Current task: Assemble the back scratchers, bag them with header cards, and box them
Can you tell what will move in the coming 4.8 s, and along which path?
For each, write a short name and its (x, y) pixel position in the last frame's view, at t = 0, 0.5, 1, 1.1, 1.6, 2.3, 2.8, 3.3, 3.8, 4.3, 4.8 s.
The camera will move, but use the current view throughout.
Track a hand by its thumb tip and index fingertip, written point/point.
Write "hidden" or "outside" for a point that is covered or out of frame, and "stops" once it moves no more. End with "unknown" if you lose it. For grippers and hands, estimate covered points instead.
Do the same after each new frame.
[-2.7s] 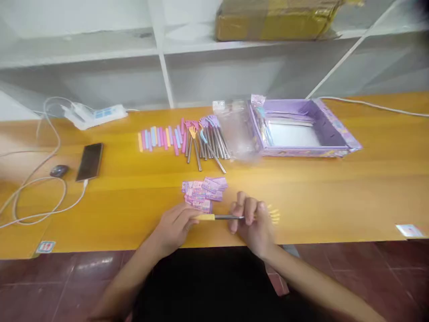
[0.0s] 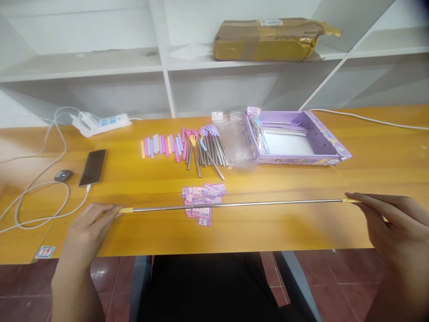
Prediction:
yellow telescopic back scratcher with handle: (235, 205) (207, 210) (205, 209) (204, 209) (207, 211) (228, 202) (230, 201) (228, 192) (200, 210) stops
left hand: (118, 214)/(127, 207) (176, 215)/(188, 207) (182, 214)/(192, 206) (183, 214)/(192, 207) (184, 217)/(193, 208) (111, 216)/(121, 206) (116, 212)/(123, 204) (115, 209)/(131, 199) (178, 216)/(193, 205) (184, 210)/(187, 207) (174, 209)/(181, 213)

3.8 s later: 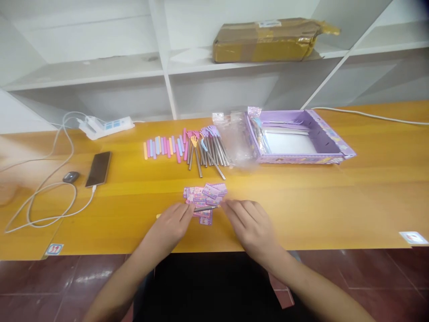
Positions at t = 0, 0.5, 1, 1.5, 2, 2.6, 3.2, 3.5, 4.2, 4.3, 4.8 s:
yellow telescopic back scratcher with handle: (201, 209) (201, 207) (200, 209) (204, 199) (227, 201) (229, 197) (208, 206) (210, 207) (203, 203) (202, 200) (180, 179)
left hand: (179, 215)/(194, 205) (185, 209)/(189, 207) (175, 209)/(182, 213) (130, 202)/(135, 207) (109, 199)/(111, 210) (106, 200)/(111, 206) (161, 211)/(165, 216) (178, 210)/(182, 216) (179, 210)/(179, 217) (180, 207)/(178, 216) (166, 197)/(170, 197)
right hand: (236, 209)/(222, 203) (229, 208)/(218, 204) (224, 213)/(214, 207) (286, 201)/(270, 196) (343, 204)/(329, 195) (345, 197)/(337, 192) (265, 203)/(250, 200) (244, 208)/(225, 203) (234, 201)/(223, 199) (233, 185)/(227, 184) (235, 157)/(244, 153)

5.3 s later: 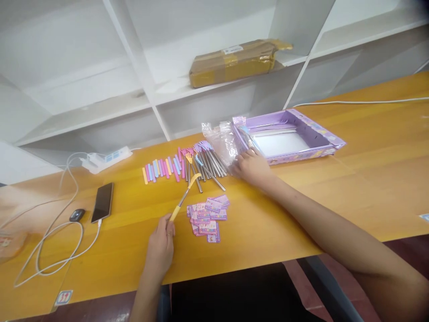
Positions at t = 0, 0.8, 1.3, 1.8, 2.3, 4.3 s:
yellow telescopic back scratcher with handle: (183, 199) (184, 200) (183, 199) (201, 204) (241, 200) (213, 242)
clear plastic bag: (220, 147) (218, 147) (225, 133) (167, 216) (160, 217) (166, 218)
left hand: (170, 222)/(174, 219) (172, 222)/(175, 219) (171, 221)/(173, 214) (203, 240)/(206, 232) (207, 238)/(212, 244) (185, 229)/(194, 227)
right hand: (233, 164)/(239, 162) (238, 158)/(239, 160) (249, 143)/(247, 149) (220, 234)/(217, 238) (238, 200)/(229, 208) (225, 251)/(214, 226)

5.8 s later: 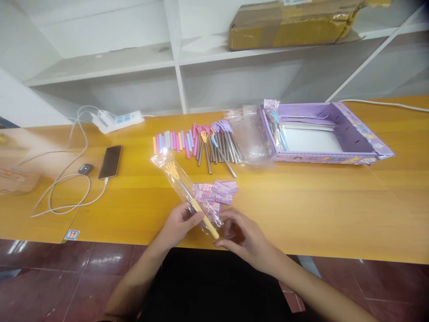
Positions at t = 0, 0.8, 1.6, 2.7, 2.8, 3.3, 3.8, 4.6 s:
yellow telescopic back scratcher with handle: (192, 200) (195, 195) (194, 194) (229, 223) (228, 220) (209, 235) (206, 230) (200, 231)
clear plastic bag: (188, 192) (190, 188) (190, 185) (231, 214) (229, 215) (210, 227) (206, 228) (200, 229)
left hand: (204, 212)/(205, 212) (210, 219)/(207, 204) (214, 238)/(210, 208) (216, 265)/(224, 244) (215, 266)/(224, 248) (199, 206)/(192, 177) (191, 183)/(191, 186) (180, 176)/(185, 179)
right hand: (217, 248)/(216, 218) (220, 231)/(220, 232) (216, 231)/(227, 239) (223, 237)/(217, 228) (223, 231)/(218, 226) (209, 248)/(212, 249) (221, 194)/(222, 185) (219, 182)/(226, 185)

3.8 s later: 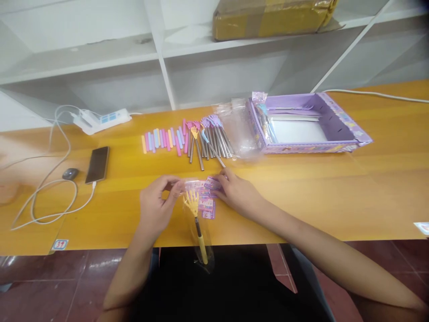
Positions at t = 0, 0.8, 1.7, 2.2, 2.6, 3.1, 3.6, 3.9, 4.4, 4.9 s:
purple header card: (213, 182) (211, 180) (181, 174) (183, 181) (184, 183) (184, 186) (187, 181) (187, 182) (188, 181) (190, 188)
left hand: (181, 182)/(181, 185) (169, 176)/(175, 178) (166, 175)/(171, 174) (166, 175)/(172, 175) (166, 176)/(172, 176) (188, 185)/(187, 182) (186, 187)/(189, 183) (182, 183)/(188, 188) (182, 185)/(185, 190) (197, 206)/(195, 191)
right hand: (214, 190)/(214, 181) (210, 178)/(217, 181) (193, 169)/(188, 171) (194, 184)/(184, 177) (195, 190)/(178, 185) (203, 194)/(186, 190) (206, 204)/(188, 200) (203, 204)/(190, 200) (205, 223)/(202, 216) (201, 247)/(206, 248)

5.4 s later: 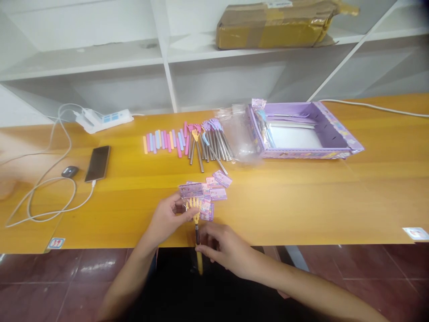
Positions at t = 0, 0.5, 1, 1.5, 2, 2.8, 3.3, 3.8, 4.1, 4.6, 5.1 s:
yellow telescopic back scratcher with handle: (197, 236) (232, 196) (252, 154) (264, 128) stops
clear plastic bag: (197, 232) (235, 189) (252, 149) (262, 125) stops
purple header card: (191, 191) (253, 142) (254, 118) (255, 104) stops
yellow handle sleeve: (145, 145) (145, 145) (145, 145) (145, 145) (145, 145) (145, 145) (142, 149) (140, 147) (145, 143) (177, 161) (186, 170)
metal scratcher shaft with yellow claw: (198, 150) (198, 150) (198, 150) (198, 150) (198, 150) (198, 150) (198, 150) (198, 149) (196, 144) (213, 129) (255, 160)
left hand: (198, 210)/(197, 197) (191, 202)/(199, 199) (195, 204)/(200, 201) (196, 205)/(200, 203) (194, 210)/(201, 212) (145, 150)/(143, 152) (143, 154)/(138, 149) (137, 153)/(139, 159) (140, 151)/(141, 160) (172, 170)/(175, 171) (179, 178)/(180, 180)
right hand: (193, 248)/(205, 247) (229, 203)/(231, 206) unknown

